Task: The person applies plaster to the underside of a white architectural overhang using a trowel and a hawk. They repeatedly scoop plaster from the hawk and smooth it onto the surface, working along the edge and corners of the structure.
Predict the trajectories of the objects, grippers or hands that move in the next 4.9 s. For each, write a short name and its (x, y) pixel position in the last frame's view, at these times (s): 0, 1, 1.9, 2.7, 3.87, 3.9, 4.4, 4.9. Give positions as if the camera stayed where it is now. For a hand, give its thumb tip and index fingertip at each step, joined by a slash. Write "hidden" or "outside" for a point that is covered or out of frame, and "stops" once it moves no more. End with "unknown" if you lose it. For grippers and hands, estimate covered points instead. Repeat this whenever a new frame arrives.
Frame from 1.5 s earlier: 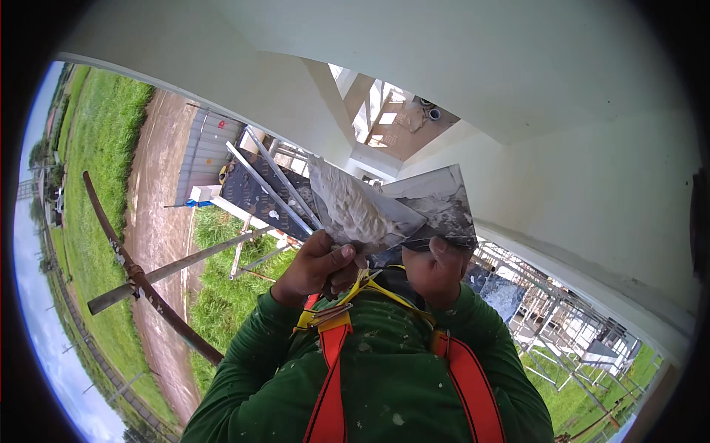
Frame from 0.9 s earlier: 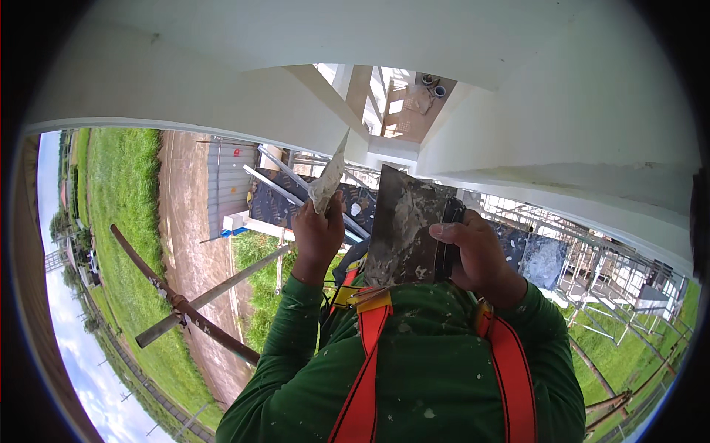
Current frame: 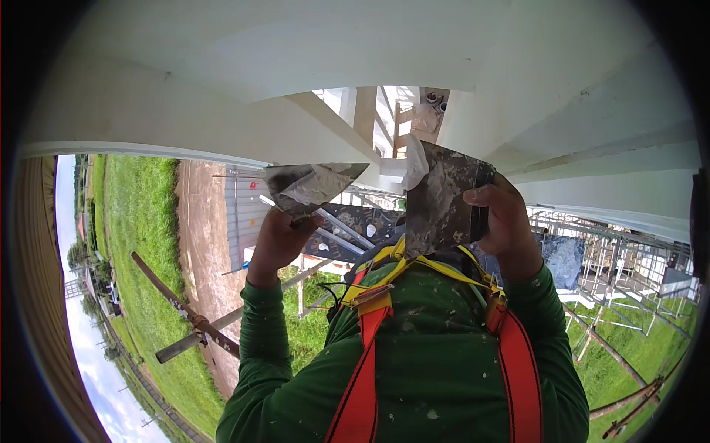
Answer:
triangular putty knife with handle: (311, 188) (321, 214) (320, 146) (326, 144) (324, 149) (324, 152) (326, 162) (334, 160)
rectangular steel plaster scraper: (446, 202) (436, 229) hidden (628, 131) (561, 170) (560, 173) (606, 152) hidden
left hand: (318, 223)/(317, 204) (300, 246)/(318, 225) (310, 188)/(329, 172) (317, 181)/(340, 161) (314, 185)/(337, 168) (315, 187)/(338, 170) (322, 194)/(340, 182) (330, 191)/(346, 179)
right hand: (470, 194)/(454, 176) (447, 259)/(459, 223) unknown

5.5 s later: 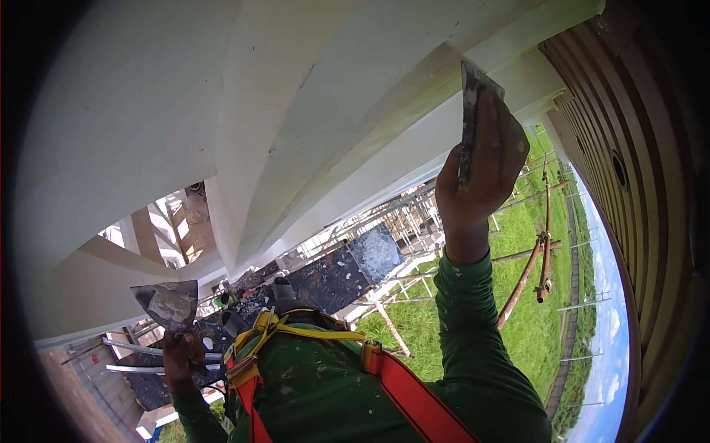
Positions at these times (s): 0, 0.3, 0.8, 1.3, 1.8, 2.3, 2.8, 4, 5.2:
triangular putty knife with handle: (171, 307) (176, 311) (176, 310) (179, 309) (183, 305) stops
rectangular steel plaster scraper: (474, 111) (397, 143) (410, 133) (343, 212) (554, 41) (441, 135) hidden (329, 225) (396, 136)
left hand: (187, 335)/(185, 317) (193, 337)/(190, 322) (196, 336)/(194, 321) (200, 335)/(200, 321) (199, 332)/(198, 319) (199, 332)/(197, 321) (202, 330)/(199, 314) (203, 329)/(200, 317) (203, 331)/(201, 319)
right hand: (466, 136)/(485, 92) (405, 166)/(412, 121) (402, 149)/(416, 106) (349, 228)/(339, 207) (550, 63)/(562, 8) (436, 158)/(441, 113) unknown

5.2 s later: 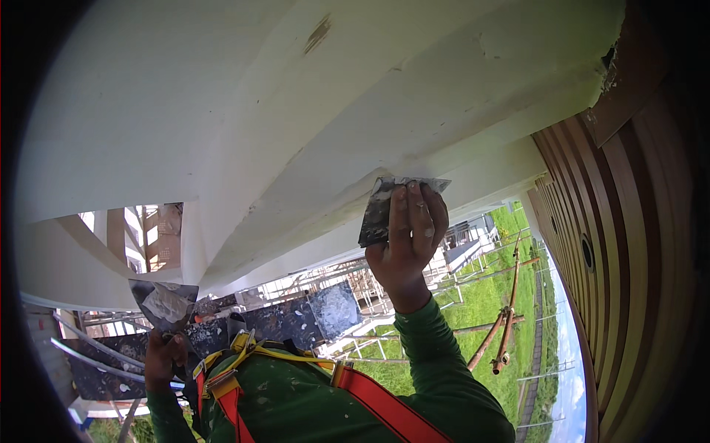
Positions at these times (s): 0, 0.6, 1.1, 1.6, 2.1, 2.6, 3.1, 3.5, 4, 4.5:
triangular putty knife with handle: (165, 306) (169, 304) (166, 303) (165, 305) (164, 307) (165, 305) (167, 303) (165, 305) (160, 307) (149, 298)
rectangular steel plaster scraper: (394, 207) (303, 271) (582, 129) (462, 163) (321, 247) (364, 254) (582, 108) (471, 161) (323, 240) (279, 263)
left hand: (177, 337)/(178, 326) (178, 336)/(177, 327) (175, 334)/(176, 319) (175, 337)/(175, 327) (176, 338)/(176, 323) (173, 335)/(172, 326) (174, 336)/(175, 322) (174, 339)/(176, 326) (169, 340)/(168, 329) (161, 339)/(158, 317)
right hand: (386, 227)/(398, 186) (306, 287)/(300, 267) (571, 157)/(590, 115) (450, 181)/(478, 141) (322, 259)/(313, 242) (359, 268)/(366, 245) (559, 146)/(590, 94) (465, 174)/(491, 132) (328, 255)/(318, 232) (281, 273)/(276, 260)

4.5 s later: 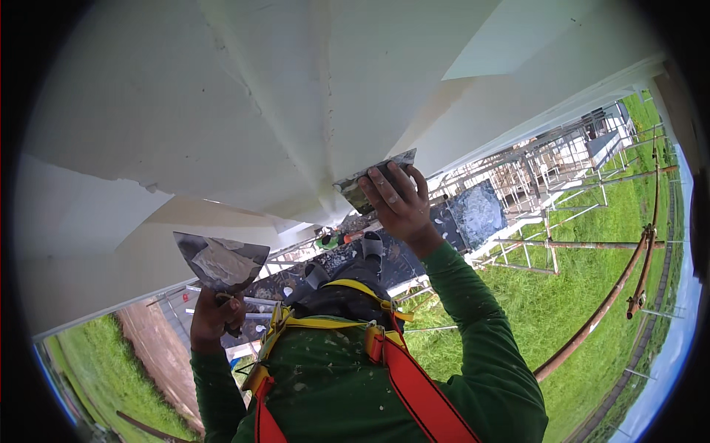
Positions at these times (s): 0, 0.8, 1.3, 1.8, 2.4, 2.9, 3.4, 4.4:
triangular putty knife with handle: (222, 265) (284, 248) (303, 282) (207, 283) (233, 272) (268, 277) (259, 298) (199, 273)
rectangular steel plaster scraper: (373, 183) (393, 261) (360, 302) (353, 229) (389, 238) (315, 286) (329, 298) (353, 227)
left hand: (237, 304)/(239, 279) (295, 284)/(302, 265) (289, 275)/(309, 252) (231, 285)/(229, 282) (239, 303)/(252, 280) (268, 307)/(286, 300) (267, 294)/(266, 265) (213, 306)/(228, 288)
right hand: (379, 195)/(367, 180) (403, 282)/(395, 266) (384, 284)/(369, 278) (359, 239)/(360, 238) (393, 259)/(393, 245) (325, 302)/(312, 272) (350, 308)/(343, 292) (361, 236)/(363, 230)

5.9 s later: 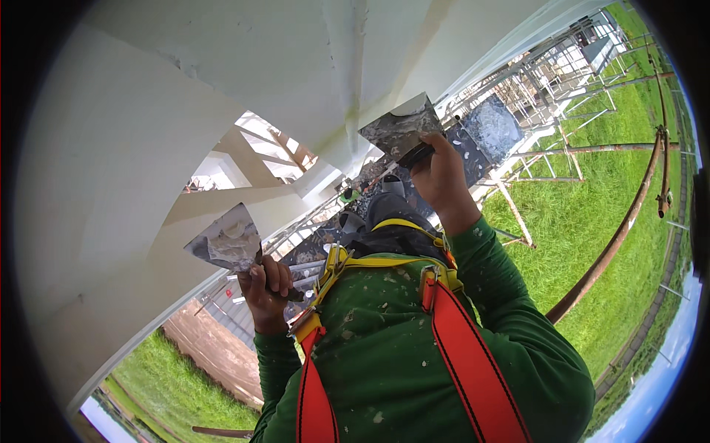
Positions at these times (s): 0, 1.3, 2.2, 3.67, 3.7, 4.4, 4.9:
triangular putty knife with handle: (231, 243) (242, 225) (243, 238) (228, 239) (228, 238) (230, 238) (234, 244)
rectangular steel plaster scraper: (403, 131) (378, 158) (355, 120) (387, 97) (389, 91) (379, 137) (376, 120)
left hand: (253, 263)/(261, 246) (268, 252)/(277, 234) (272, 258)/(278, 242) (256, 258)/(264, 248) (256, 258)/(264, 247) (257, 261)/(262, 239) (263, 262)/(265, 244)
right hand: (424, 134)/(414, 128) (389, 159)/(383, 151) (361, 110)/(358, 110) (410, 85)/(400, 84) (414, 77)/(403, 76) (392, 134)/(386, 131) (388, 114)/(382, 110)

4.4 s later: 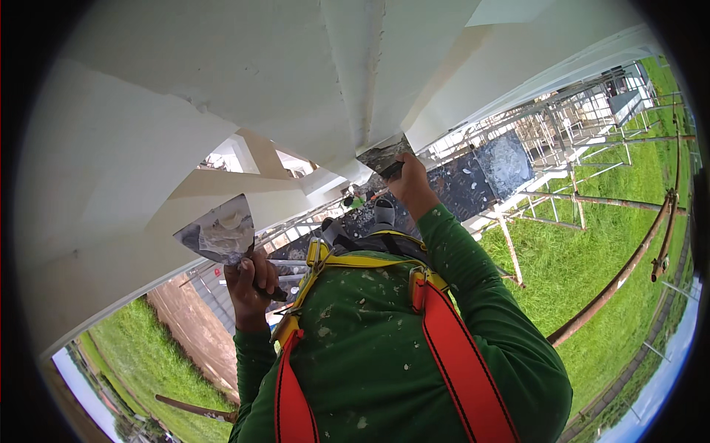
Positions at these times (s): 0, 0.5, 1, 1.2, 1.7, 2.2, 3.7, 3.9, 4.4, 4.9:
rectangular steel plaster scraper: (386, 156) (384, 140) (411, 94) (433, 117) (386, 153) (399, 140) (416, 126) (414, 153) (395, 138) (405, 118)
left hand: (243, 260)/(252, 240) (250, 261)/(255, 244) (250, 260)/(258, 245) stops
right hand: (399, 156)/(394, 151) (397, 137)/(392, 132) (449, 80)/(419, 76) (449, 137)/(434, 118) (397, 151)/(393, 148) (405, 151)/(404, 145) (428, 116)/(401, 118) (429, 149)/(420, 147) (405, 133)/(394, 128) (426, 108)/(406, 104)

